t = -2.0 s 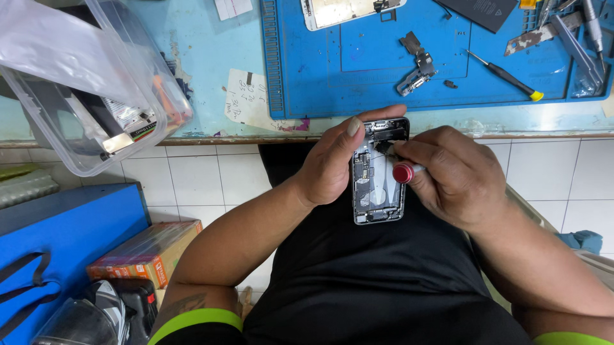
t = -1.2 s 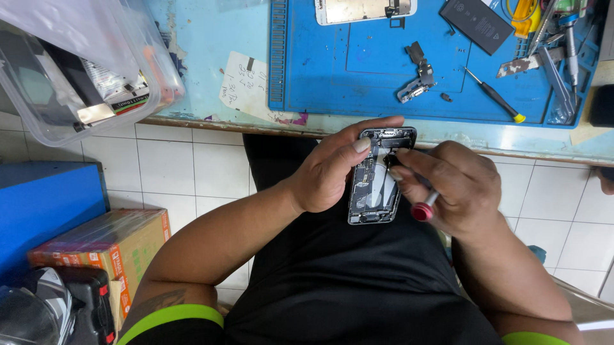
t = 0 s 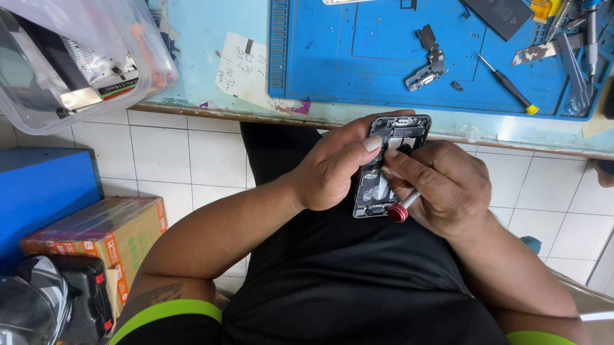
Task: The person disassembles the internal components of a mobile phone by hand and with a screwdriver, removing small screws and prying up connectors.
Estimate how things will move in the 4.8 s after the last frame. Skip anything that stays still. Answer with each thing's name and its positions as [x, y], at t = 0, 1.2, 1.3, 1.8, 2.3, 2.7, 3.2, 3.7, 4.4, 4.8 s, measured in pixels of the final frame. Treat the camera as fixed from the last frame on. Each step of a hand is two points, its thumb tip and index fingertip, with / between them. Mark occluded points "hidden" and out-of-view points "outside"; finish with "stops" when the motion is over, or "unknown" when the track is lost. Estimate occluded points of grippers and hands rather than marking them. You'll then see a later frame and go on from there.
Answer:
opened phone chassis: [389, 167] [393, 170] [394, 166] [384, 182] [382, 183] [384, 187] [386, 190] stops
red-capped screwdriver: [416, 195] [418, 158] [417, 156] [414, 166] [411, 162] [410, 166] [411, 169] [410, 170] [411, 175] [412, 177]
small black and silver phone module: [393, 147] [418, 167] [419, 165] [409, 185] [408, 184] [411, 187] [414, 188] stops
left hand: [373, 141]/[405, 130] [388, 158]/[410, 121] [390, 159]/[409, 117] [383, 171]/[416, 143] [386, 166]/[405, 157] [389, 165]/[403, 160] [388, 167]/[401, 161] [393, 167]/[406, 162] [387, 166]/[409, 162] [391, 170]/[407, 162]
right hand: [382, 169]/[390, 152] [427, 146]/[404, 142] [432, 142]/[409, 139] [421, 166]/[411, 154] [411, 158]/[408, 147] [420, 160]/[414, 143] [429, 162]/[410, 142] [429, 161]/[415, 143] [429, 167]/[416, 147] [429, 169]/[416, 147]

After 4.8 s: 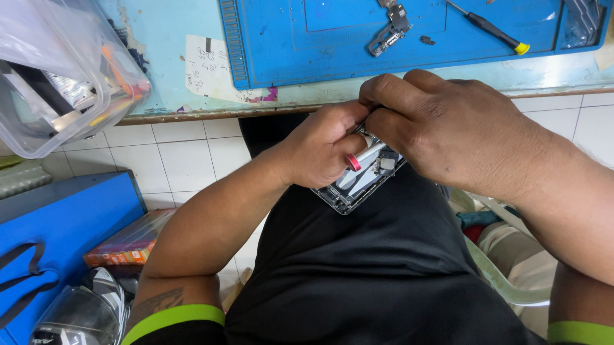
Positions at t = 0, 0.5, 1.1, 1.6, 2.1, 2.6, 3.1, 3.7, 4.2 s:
opened phone chassis: [366, 167] [368, 155] [361, 161] [363, 159] [359, 158] stops
red-capped screwdriver: [380, 147] [419, 184] [413, 112] [389, 106] [451, 81] [418, 103] [418, 99] [402, 89] [396, 88]
small black and silver phone module: [387, 161] [389, 144] [380, 132] [373, 121] [373, 113] [371, 119] [370, 115] [367, 114] [373, 115]
left hand: [364, 143]/[382, 132] [365, 144]/[403, 113] [359, 146]/[398, 120] [362, 127]/[379, 137] [352, 108]/[382, 131] [353, 107]/[378, 132] [348, 107]/[381, 122] [353, 98]/[376, 127] [350, 96]/[382, 115]
right hand: [396, 135]/[379, 114] [395, 188]/[386, 158] [393, 124]/[379, 107] [384, 125]/[356, 102] [406, 105]/[402, 81] [384, 117]/[381, 97] [390, 117]/[385, 94] [375, 112]/[368, 88] [373, 114]/[366, 95]

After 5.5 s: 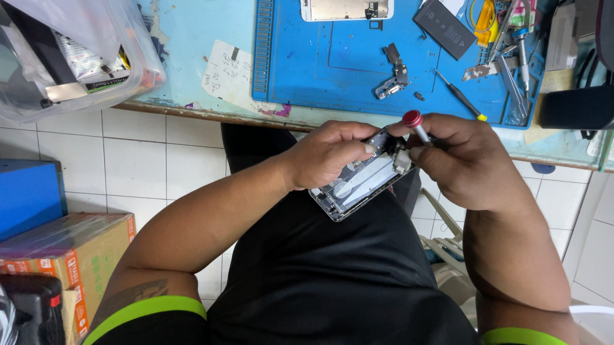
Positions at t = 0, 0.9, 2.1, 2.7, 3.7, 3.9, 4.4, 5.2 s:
opened phone chassis: [364, 174] [365, 173] [360, 171] [363, 178] [363, 171] [363, 169] [364, 169] [366, 161]
red-capped screwdriver: [426, 139] [438, 149] [439, 149] [449, 168] [428, 182] [430, 185] [432, 194] [459, 172]
small black and silver phone module: [402, 160] [397, 151] [405, 152] [411, 156] [393, 153] [394, 152] [396, 156] [419, 159]
left hand: [367, 152]/[396, 141] [377, 174]/[393, 150] [373, 140]/[380, 151] [375, 157]/[378, 139] [372, 147]/[372, 144] [371, 147]/[371, 143] [370, 150]/[372, 142] [371, 157]/[365, 109]
right hand: [416, 153]/[398, 135] [413, 160]/[413, 137] [423, 158]/[418, 139] [418, 164]/[420, 148] [411, 175]/[411, 161] [413, 178]/[410, 163] [400, 173]/[411, 169] [425, 166]/[435, 162]

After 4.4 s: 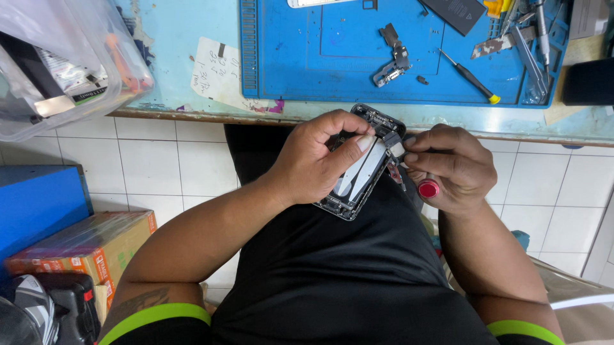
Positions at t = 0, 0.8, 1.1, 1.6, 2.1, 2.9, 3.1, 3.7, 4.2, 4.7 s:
red-capped screwdriver: [435, 185] [464, 160] [480, 101] [422, 100] [416, 105] [408, 110] [408, 112] [396, 117] [389, 126] [423, 121]
small black and silver phone module: [394, 146] [420, 148] [422, 114] [381, 117] [368, 116] [362, 118] [362, 117] [361, 125] [365, 125] [370, 124]
left hand: [366, 141]/[367, 133] [367, 149]/[356, 98] [364, 149]/[361, 82] [356, 142]/[365, 90] [349, 143]/[363, 84] [346, 141]/[362, 85] [348, 142]/[364, 84] [348, 145]/[371, 91] [359, 138]/[371, 98] [360, 134]/[376, 104]
right hand: [400, 165]/[412, 159] [426, 156]/[437, 151] [445, 114]/[450, 104] [398, 114]/[404, 102] [387, 113]/[395, 104] [380, 116]/[387, 107] [378, 117]/[384, 108] [373, 116]/[378, 104] [370, 131]/[373, 110] [397, 126]/[403, 116]

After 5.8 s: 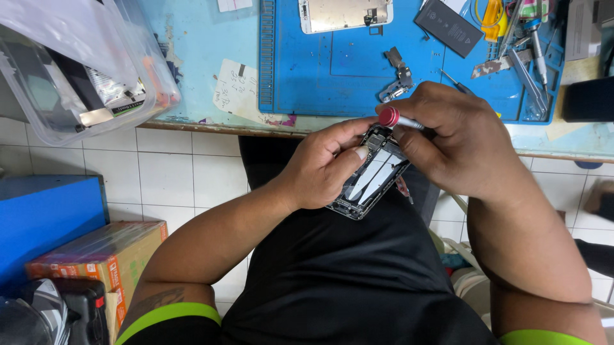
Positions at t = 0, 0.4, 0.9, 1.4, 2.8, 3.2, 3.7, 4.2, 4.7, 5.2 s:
opened phone chassis: [369, 172] [372, 177] [372, 180] [370, 180] [381, 181] [375, 174] [371, 170] [362, 170] stops
red-capped screwdriver: [414, 125] [410, 142] [400, 157] [405, 159] [473, 140] [448, 124] [432, 148] [390, 177] [391, 179] [388, 183]
small black and silver phone module: [376, 141] [371, 150] hidden hidden [443, 152] [411, 131] [404, 132] [378, 144] stops
left hand: [361, 152]/[379, 121] [363, 159]/[382, 136] [365, 165]/[382, 127] [366, 169]/[383, 117] [360, 176]/[390, 138] [357, 167]/[380, 125] [358, 164]/[380, 123] [371, 167]/[380, 125] [364, 162]/[377, 127] [366, 163]/[375, 130]
right hand: [397, 137]/[384, 112] [386, 162]/[372, 137] [385, 176]/[365, 151] [386, 184]/[363, 148] [449, 160]/[465, 138] [418, 139]/[424, 115] [406, 144]/[420, 130] [383, 157]/[384, 147] [375, 166]/[378, 147] [374, 170]/[381, 150]

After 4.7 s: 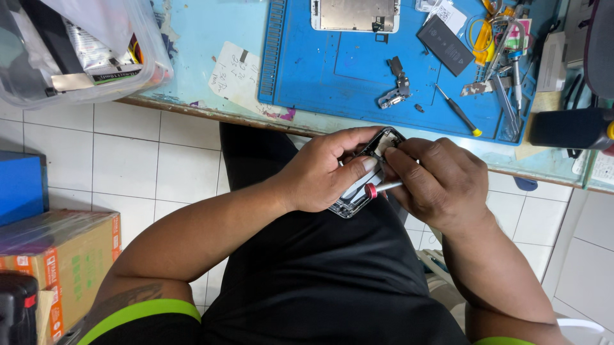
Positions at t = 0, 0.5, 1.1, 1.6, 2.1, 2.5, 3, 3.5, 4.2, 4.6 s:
opened phone chassis: [367, 172] [369, 172] [373, 174] [379, 174] [378, 172] [379, 174] [377, 173] [381, 171] [375, 171] [373, 169]
red-capped screwdriver: [398, 183] [394, 187] [396, 191] [397, 191] [403, 192] [463, 193] [441, 195] [407, 200] [452, 149] [443, 143]
small black and silver phone module: [386, 145] [387, 146] [390, 147] [397, 146] [399, 145] [438, 158] [416, 164] [402, 154] [402, 141] [395, 139]
left hand: [371, 164]/[387, 131] [372, 165]/[383, 133] [373, 163]/[385, 133] [375, 161]/[387, 131] [370, 157]/[389, 132] [362, 155]/[387, 135] [361, 154]/[384, 135] [373, 163]/[389, 136] stops
right hand: [381, 168]/[390, 150] [380, 173]/[392, 154] [384, 167]/[402, 159] [390, 166]/[406, 159] [397, 164]/[411, 161] [445, 157]/[459, 161] [412, 186]/[428, 166] [395, 173]/[409, 170] [421, 144]/[426, 153] [409, 139]/[410, 146]

